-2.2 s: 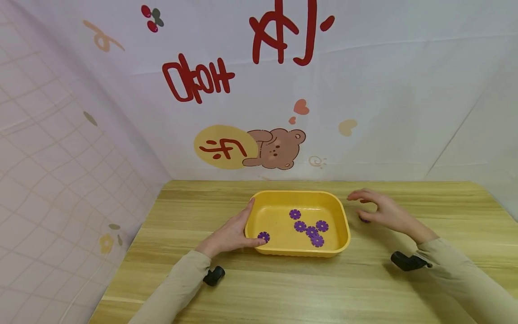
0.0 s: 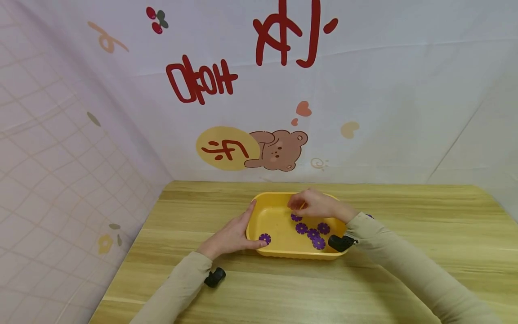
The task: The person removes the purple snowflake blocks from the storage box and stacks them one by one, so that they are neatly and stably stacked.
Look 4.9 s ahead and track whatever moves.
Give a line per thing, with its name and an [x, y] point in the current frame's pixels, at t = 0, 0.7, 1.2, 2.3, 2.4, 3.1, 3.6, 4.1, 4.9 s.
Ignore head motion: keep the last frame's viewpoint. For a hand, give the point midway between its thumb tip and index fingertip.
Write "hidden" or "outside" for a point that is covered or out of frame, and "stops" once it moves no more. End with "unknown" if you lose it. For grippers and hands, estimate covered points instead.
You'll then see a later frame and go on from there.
purple snowflake block: [296, 216] [290, 220] [287, 223] [286, 226] [286, 226] [286, 215] [294, 209] [317, 207] [354, 207]
right hand: [292, 212] [289, 220] [288, 222] [284, 230] [284, 231] [286, 220] [293, 214] [315, 211] [354, 211]

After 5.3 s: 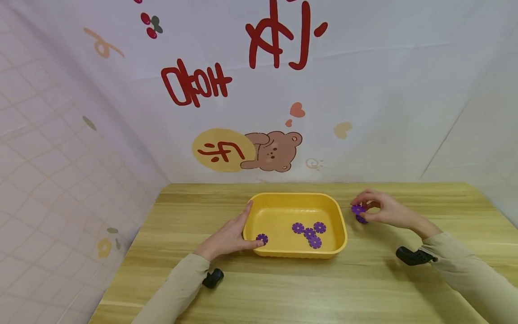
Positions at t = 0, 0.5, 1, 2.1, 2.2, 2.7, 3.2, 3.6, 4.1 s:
right hand: [358, 212] [364, 217] [364, 217] [354, 210] [351, 210] [335, 210] [316, 218] [305, 222] [297, 228]

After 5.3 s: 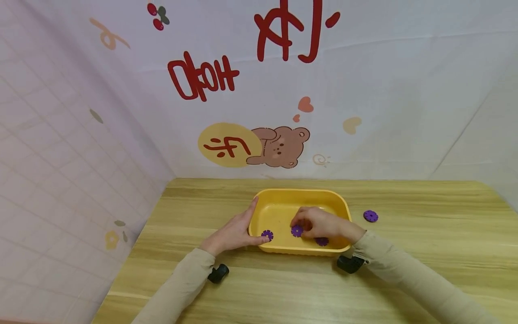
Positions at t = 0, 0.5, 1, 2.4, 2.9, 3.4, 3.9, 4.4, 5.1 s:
purple snowflake block: [297, 231] [296, 226] [308, 223] [350, 208] [364, 209] [372, 213] stops
right hand: [297, 234] [296, 230] [308, 226] [350, 210] [365, 212] [375, 216] [374, 218] [374, 218] [373, 210]

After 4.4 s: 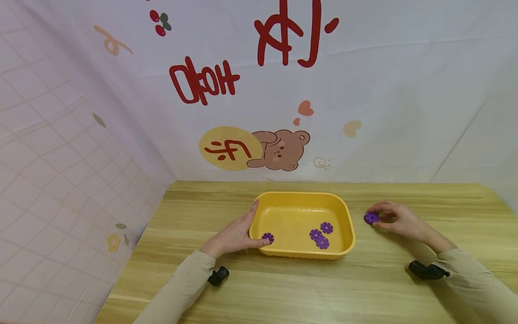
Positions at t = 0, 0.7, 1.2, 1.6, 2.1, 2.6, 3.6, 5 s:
purple snowflake block: [322, 242] [322, 242] [322, 242] [322, 242] [322, 242] [322, 241] [304, 232] [304, 235]
purple snowflake block: [316, 235] [316, 235] [316, 235] [316, 235] [316, 235] [315, 234] [301, 234] hidden
right hand: [374, 221] [373, 212] [348, 212] [322, 226] [318, 235] [320, 241] [300, 232] [301, 241]

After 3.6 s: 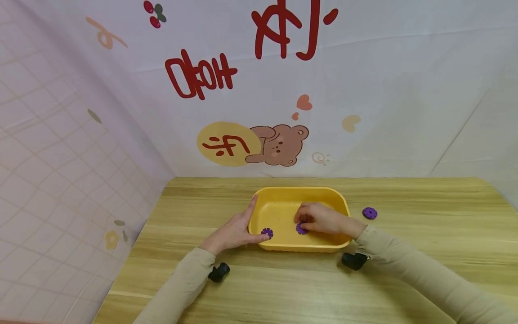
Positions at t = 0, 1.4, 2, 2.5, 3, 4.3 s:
purple snowflake block: [303, 228] [302, 231] [301, 228] [320, 216] [339, 204] [371, 209]
right hand: [299, 228] [300, 237] [299, 233] [318, 220] [339, 208] [370, 213]

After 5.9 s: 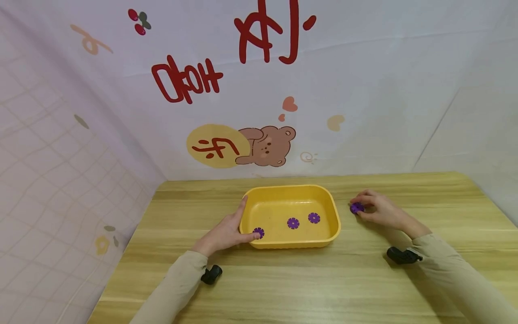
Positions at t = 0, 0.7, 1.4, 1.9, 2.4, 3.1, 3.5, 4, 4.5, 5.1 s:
right hand: [356, 210] [353, 207] [340, 201] [324, 205] [306, 215] [290, 223] [291, 228] [290, 230] [285, 232] [287, 224]

